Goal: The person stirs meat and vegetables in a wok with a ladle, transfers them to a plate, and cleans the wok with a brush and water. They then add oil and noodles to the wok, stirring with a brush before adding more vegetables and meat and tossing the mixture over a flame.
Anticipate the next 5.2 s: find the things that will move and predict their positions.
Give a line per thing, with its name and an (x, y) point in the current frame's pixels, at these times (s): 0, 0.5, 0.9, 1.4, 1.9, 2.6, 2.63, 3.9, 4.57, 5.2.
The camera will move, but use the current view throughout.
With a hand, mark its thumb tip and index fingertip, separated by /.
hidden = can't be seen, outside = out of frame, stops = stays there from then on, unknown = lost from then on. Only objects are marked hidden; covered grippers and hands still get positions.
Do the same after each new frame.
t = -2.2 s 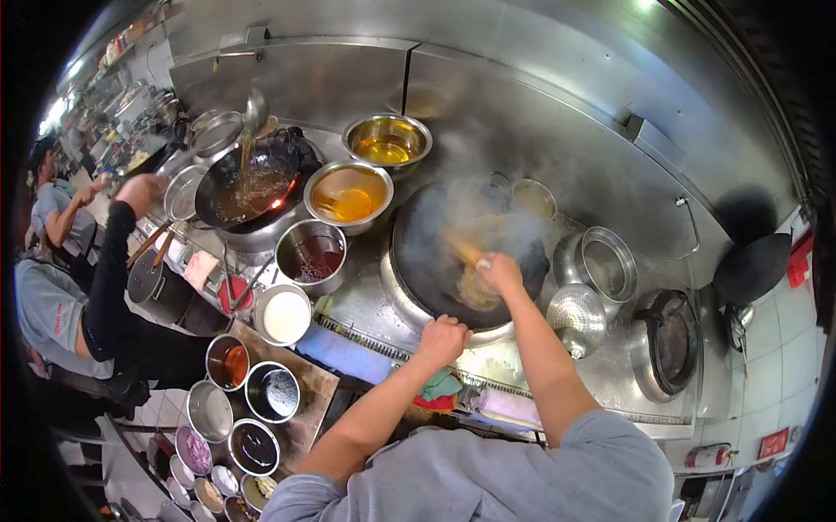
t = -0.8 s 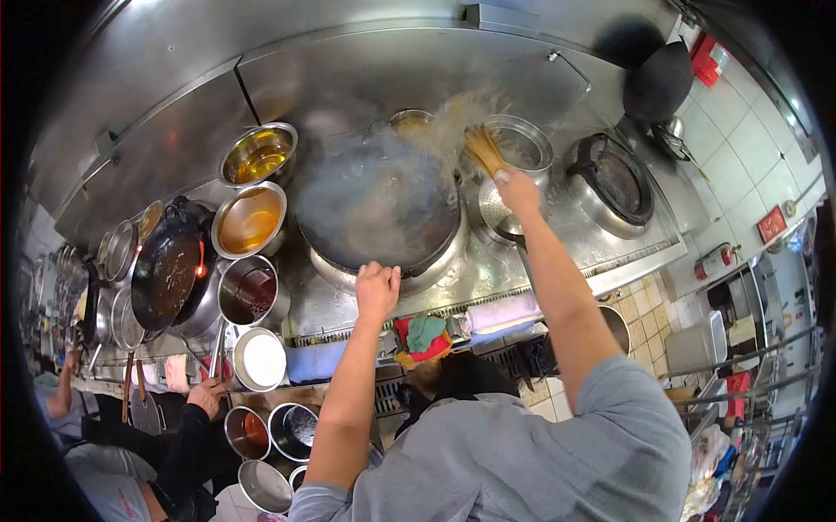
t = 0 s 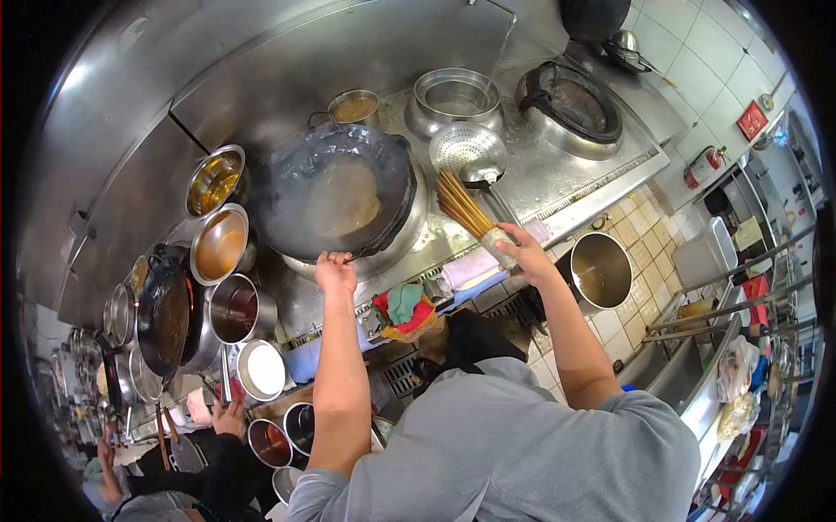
large black wok: (333, 192) (326, 183) (354, 162) (327, 200) (330, 195) (331, 184) (332, 184) stops
bamboo wok brush: (475, 219) (404, 202) (385, 175) (456, 146) (469, 227) (463, 230) stops
long steel ladle with wooden handle: (503, 209) (503, 209) (503, 209) (503, 209) (503, 209) (508, 189) (508, 182) (455, 107) (476, 109) (478, 90)
left hand: (324, 250)/(328, 254) (313, 228)/(314, 241) (347, 240)/(345, 248) (297, 252)/(298, 266) (342, 248)/(346, 255) (385, 238)/(376, 240) (387, 237)/(377, 241) (387, 236)/(383, 229) (398, 328)/(400, 322) (392, 336)/(389, 336)
right hand: (496, 238)/(498, 223) (438, 230)/(439, 199) (390, 194)/(398, 173) (465, 172)/(474, 156) (484, 240)/(483, 220) (541, 235)/(549, 225) (539, 228)/(546, 221) (499, 108)/(474, 113) (494, 138)/(490, 123) (493, 80)/(486, 77)

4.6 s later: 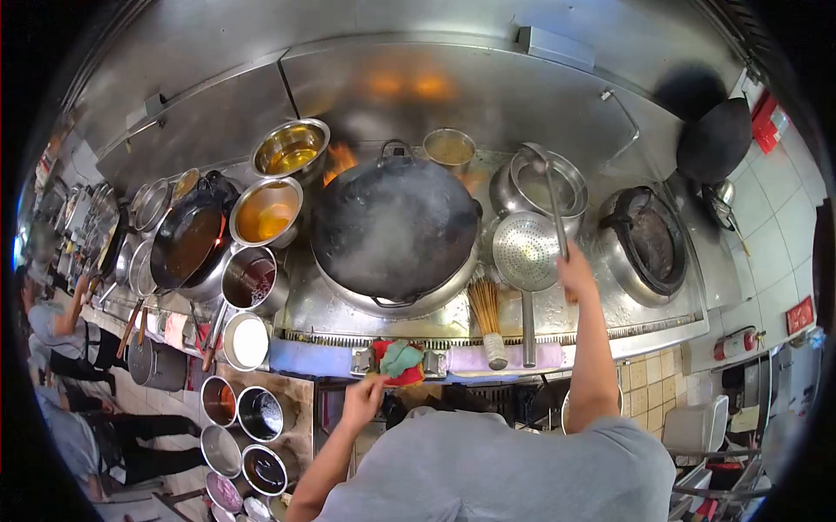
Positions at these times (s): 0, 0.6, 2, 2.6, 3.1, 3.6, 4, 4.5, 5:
large black wok: (393, 228) (393, 228) (382, 232) (373, 234) (373, 233) (373, 235) (373, 234) (372, 230) (378, 225)
bamboo wok brush: (489, 322) (489, 322) (489, 322) (435, 243) (415, 254) (399, 229) (403, 237) (407, 267) (400, 258)
long steel ladle with wooden handle: (558, 219) (570, 201) (539, 322) stops
left hand: (382, 383)/(387, 379) (373, 386)/(370, 384) (408, 300)/(401, 300) (406, 301)/(401, 302) (406, 302)/(401, 304) (402, 301)/(396, 304) (400, 301)/(394, 304) stops
right hand: (560, 255)/(564, 237) (588, 199)/(583, 192) (493, 345)/(510, 332) (463, 244)/(451, 224) (418, 245)/(419, 236) (408, 230)/(412, 228) (409, 226)/(410, 222) (426, 275)/(426, 261) (426, 267)/(425, 261)

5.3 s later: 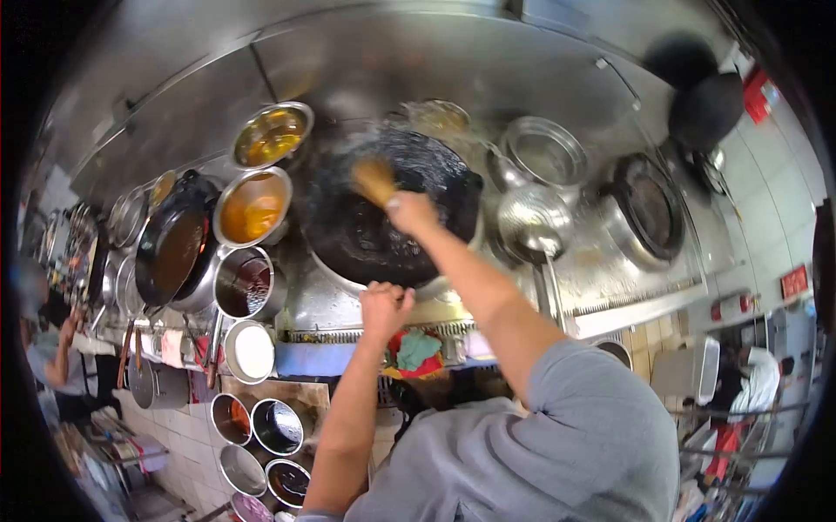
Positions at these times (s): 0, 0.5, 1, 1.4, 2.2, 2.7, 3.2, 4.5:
large black wok: (389, 209) (394, 210) (394, 257) (377, 271) (374, 259) (394, 218) (388, 211) (391, 210)
bamboo wok brush: (379, 187) (511, 148) (591, 244) (591, 254) (610, 232) outside (413, 122) (475, 144)
left hand: (411, 290)/(401, 297) (419, 294)/(405, 296) (423, 357)/(405, 362) (399, 369)/(365, 378) (414, 359)/(391, 376) (433, 306)/(421, 311) (428, 284)/(415, 292) (425, 294)/(422, 283)
right hand: (394, 202)/(394, 200) (519, 175)/(523, 168) (609, 261)/(607, 250) (612, 269)/(609, 258) (607, 285)/(603, 252) (622, 27)/outside (427, 142)/(429, 140) (506, 173)/(511, 170)

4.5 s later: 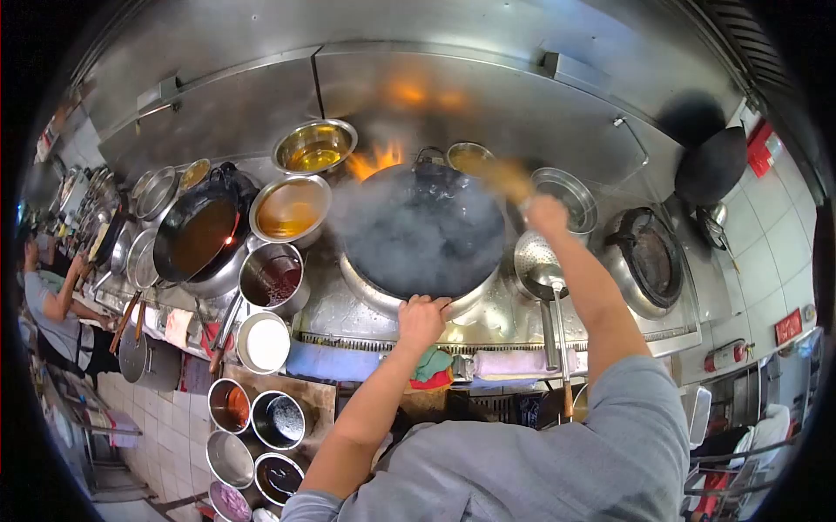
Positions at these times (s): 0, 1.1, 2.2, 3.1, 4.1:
bamboo wok brush: (507, 183) (509, 332) stops
long steel ladle with wooden handle: (562, 337) (578, 287) (319, 247) (456, 288) (528, 295)
left hand: (449, 308)/(447, 298) (394, 416)/(390, 416) (370, 462)/(367, 457) (376, 448)/(371, 445) (447, 510)/(443, 510)
right hand: (529, 211)/(533, 209) (586, 334)/(586, 334) (353, 248)/(350, 251) (502, 326)/(480, 317) (527, 310)/(524, 305)

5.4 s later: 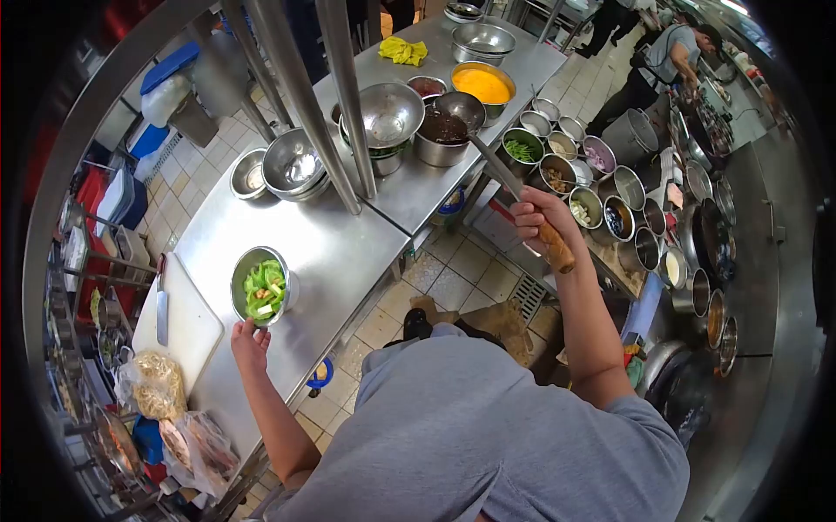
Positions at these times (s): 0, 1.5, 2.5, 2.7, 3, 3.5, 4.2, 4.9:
long steel ladle with wooden handle: (500, 170) (669, 429) (682, 405) (676, 415) (677, 422) (673, 434) (675, 443) (671, 425)
small steel ingredient bowl: (261, 286) (633, 344) (673, 324) (688, 343) (692, 360) (697, 394) (719, 403) (704, 355)
chopped green vegetables: (264, 291) (607, 332) (647, 317) (662, 335) (667, 346) (685, 377) (669, 399) (669, 399)
left hand: (246, 316)/(244, 318) (619, 333)/(619, 331) (666, 306)/(668, 305) (684, 322)/(684, 322) (691, 336)/(689, 334) (699, 386)/(698, 383) (714, 397)/(716, 396) (695, 343)/(692, 341)
right hand: (524, 187)/(527, 193) (657, 432)/(661, 428) (669, 421)/(668, 419) (666, 411)/(662, 412) (665, 419)/(664, 419) (660, 430)/(660, 435) (655, 450)/(662, 449) (644, 441)/(650, 440)

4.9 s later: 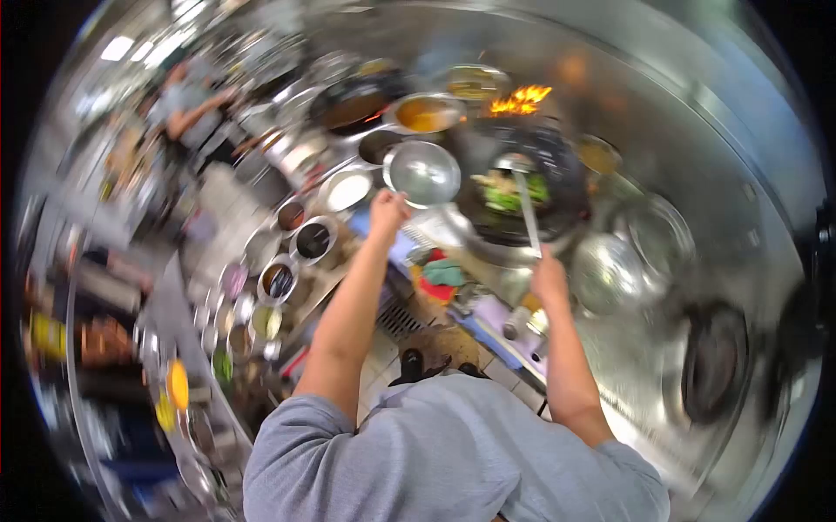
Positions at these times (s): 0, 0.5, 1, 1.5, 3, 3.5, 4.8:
large black wok: (520, 180) (520, 180) (520, 180) (520, 180) (496, 195) (482, 214) (500, 185)
long steel ladle with wooden handle: (528, 215) (510, 244) (510, 244) (518, 223) (462, 257) (473, 205) (454, 214)
small steel ingredient bowl: (422, 174) outside outside hidden hidden hidden hidden
chopped green vegetables: (512, 192) (512, 192) (512, 192) (512, 192) (501, 189) (500, 167) (496, 180)
green cloth: (443, 273) (443, 273) (443, 273) (443, 273) (447, 240) (429, 273) (452, 227)
left hand: (403, 193)/(400, 198) outside (292, 486)/(299, 485) (373, 361)/(369, 349) (463, 226)/(464, 232) (448, 256)/(445, 256) (466, 219)/(467, 228)
right hand: (539, 265)/(542, 251) (420, 344)/(404, 337) (292, 406)/(277, 399) (521, 270)/(534, 255) (495, 371)/(510, 332) (487, 274)/(500, 248) (490, 296)/(498, 266)

